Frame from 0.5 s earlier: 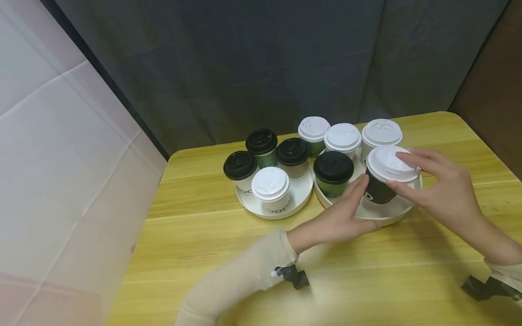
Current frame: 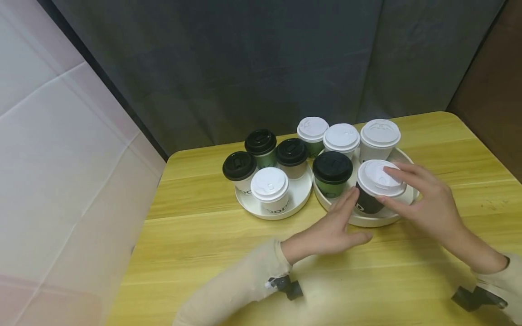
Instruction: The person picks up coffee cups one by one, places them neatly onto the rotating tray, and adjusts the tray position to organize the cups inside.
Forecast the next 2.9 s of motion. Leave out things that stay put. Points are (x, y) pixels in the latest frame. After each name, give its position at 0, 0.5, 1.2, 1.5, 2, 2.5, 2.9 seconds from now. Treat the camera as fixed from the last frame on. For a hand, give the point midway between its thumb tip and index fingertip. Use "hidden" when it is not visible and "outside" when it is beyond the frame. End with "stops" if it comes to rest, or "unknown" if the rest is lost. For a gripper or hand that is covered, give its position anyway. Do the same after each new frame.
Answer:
black coffee cup with white lid: (378, 187) (372, 192) (367, 194) stops
right hand: (371, 186) (365, 194) (359, 196) (359, 196) (357, 196) (366, 185) (364, 155)

